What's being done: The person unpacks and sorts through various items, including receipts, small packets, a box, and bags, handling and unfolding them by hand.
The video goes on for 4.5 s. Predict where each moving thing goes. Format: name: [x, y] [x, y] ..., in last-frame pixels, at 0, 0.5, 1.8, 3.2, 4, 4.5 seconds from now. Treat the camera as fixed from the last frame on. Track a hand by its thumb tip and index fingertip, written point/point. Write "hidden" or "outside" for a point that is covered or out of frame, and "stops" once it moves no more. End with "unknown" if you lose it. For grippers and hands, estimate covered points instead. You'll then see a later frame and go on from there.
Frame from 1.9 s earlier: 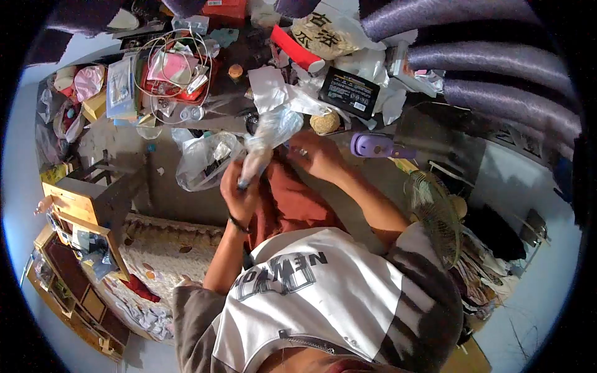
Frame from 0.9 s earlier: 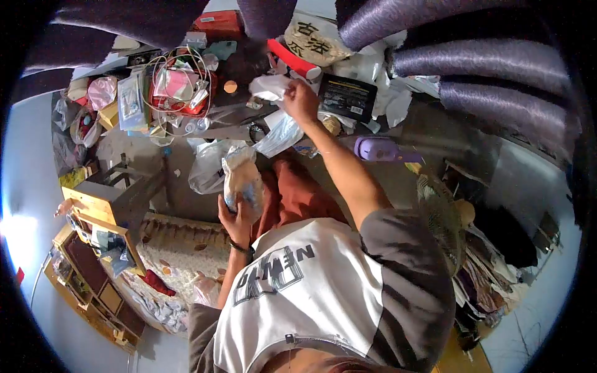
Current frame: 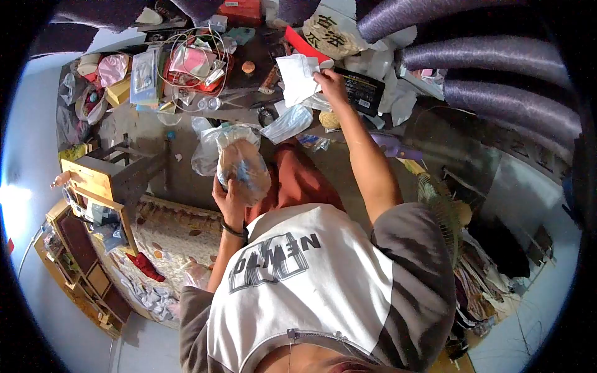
clear plastic bag with blue print: [243, 168] [261, 167] [404, 295] [447, 222] hidden hidden
left hand: [233, 179]/[228, 168] [249, 180]/[247, 165] [412, 291]/[413, 283] [367, 261]/[363, 260] [378, 267]/[375, 265] [359, 278]/[356, 276]
right hand: [313, 74]/[313, 76] [292, 132]/[287, 124] [410, 300]/[406, 294] [449, 223]/[448, 223] [433, 229]/[434, 227] [409, 264]/[408, 261]

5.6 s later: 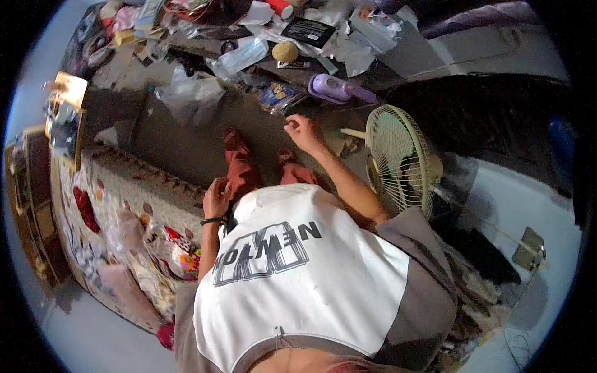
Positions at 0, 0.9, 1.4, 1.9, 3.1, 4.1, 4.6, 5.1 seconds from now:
black printed pouch: [309, 32] [309, 32] [309, 32] [297, 29] [370, 64] [383, 55] [369, 44] [354, 45]
left hand: [229, 184]/[225, 182] [219, 105]/[216, 104] [226, 99]/[223, 100] [217, 82]/[215, 82] [355, 12]/[355, 16] [338, 4]/[341, 2] outside/[338, 1] [342, 1]/outside
right hand: [284, 128]/[289, 121] [346, 57]/[363, 55] [338, 39]/[346, 44] [310, 30]/[325, 40] [380, 83]/[380, 78] [389, 70]/[389, 84] [378, 52]/[385, 55] [366, 53]/[365, 57]

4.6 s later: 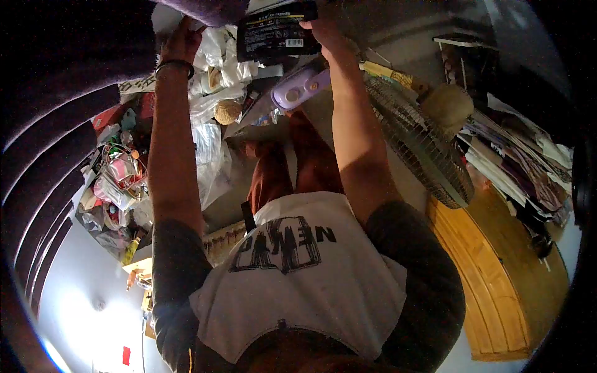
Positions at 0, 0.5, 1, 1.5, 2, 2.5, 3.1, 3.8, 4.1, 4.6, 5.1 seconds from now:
black printed pouch: [276, 34] [264, 48] [270, 65] [264, 66] [266, 61] [266, 61] [266, 61] [267, 60] [267, 62] [251, 51] [226, 65]
flat white box: outside outside [257, 1] [236, 19] [239, 28] [260, 5] outside outside stops
small round white jar: hidden hidden hidden hidden outside [307, 6] [294, 7] [296, 40] [292, 39] [296, 31] outside
left hand: [189, 20]/[188, 27] [189, 38]/[187, 31] [207, 26]/[207, 15] [177, 50]/[184, 44] [186, 69]/[190, 66] [215, 40]/[211, 31] [222, 11]/[223, 8] [257, 69]/[238, 54] [255, 69]/[244, 52] [239, 64]/[235, 61] [214, 78]/[214, 73]
right hand: [294, 24]/[304, 11] [284, 37]/[288, 34] [284, 58]/[288, 53] [274, 37]/[286, 24] outside [290, 9]/[320, 0] [274, 10]/outside [280, 49]/[300, 29] [277, 42]/[291, 40] [294, 26]/[300, 14] outside

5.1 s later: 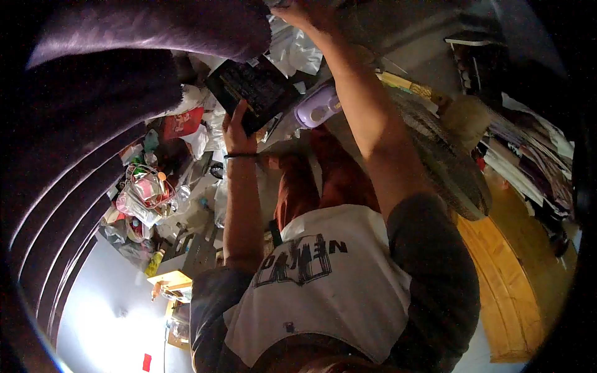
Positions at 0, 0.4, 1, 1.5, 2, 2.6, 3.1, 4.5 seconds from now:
black printed pouch: [252, 91] [267, 63] hidden hidden hidden hidden hidden hidden
small round white jar: [280, 5] [332, 14] [286, 15] [320, 22] [297, 7] hidden hidden hidden
left hand: [241, 104]/[239, 98] [255, 71]/[250, 63] [286, 48]/[291, 43] [263, 151]/[270, 154] [261, 160]/[268, 161] [265, 146]/[269, 148] [241, 28]/[235, 24] [269, 215]/[271, 211]
right hand: [275, 17]/outside [314, 3]/outside [273, 9]/outside [305, 9]/outside [285, 9]/outside outside outside [289, 76]/[293, 69]

